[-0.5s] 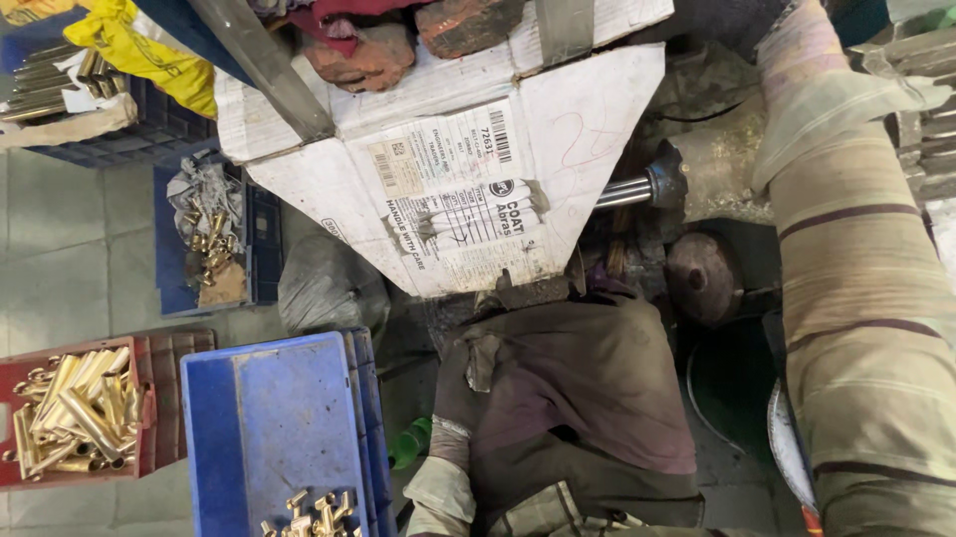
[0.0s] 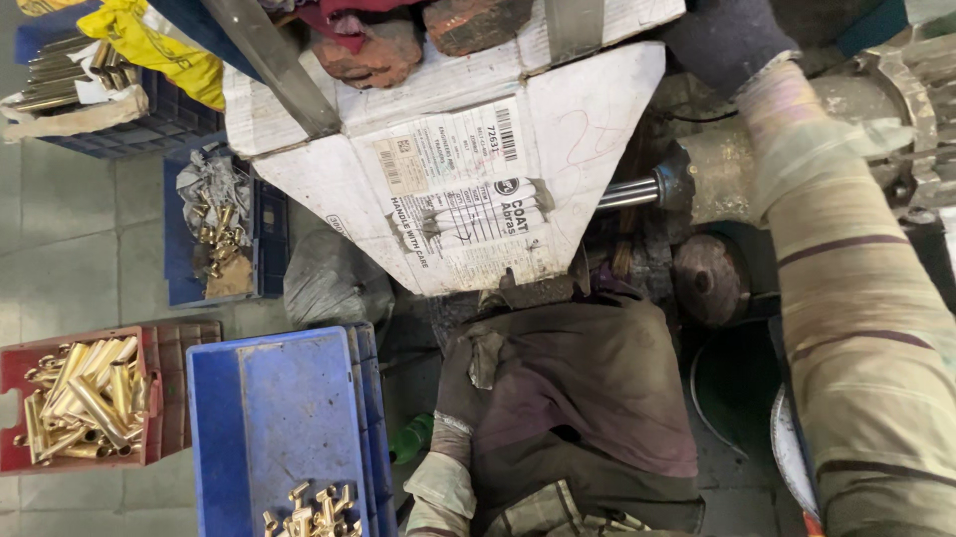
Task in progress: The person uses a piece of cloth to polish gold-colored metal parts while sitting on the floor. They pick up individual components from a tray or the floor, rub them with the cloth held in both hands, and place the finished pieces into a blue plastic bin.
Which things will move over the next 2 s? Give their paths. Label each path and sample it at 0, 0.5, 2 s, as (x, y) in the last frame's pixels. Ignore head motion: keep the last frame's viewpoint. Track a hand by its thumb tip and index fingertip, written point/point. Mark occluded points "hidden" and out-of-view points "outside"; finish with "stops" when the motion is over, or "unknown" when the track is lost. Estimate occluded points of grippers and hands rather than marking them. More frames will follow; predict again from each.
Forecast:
left hand: (466, 341)/(482, 335) (463, 350)/(482, 342) (496, 381)/(486, 369)
right hand: (661, 27)/(666, 19) (675, 19)/(678, 19) (834, 419)/(888, 417)

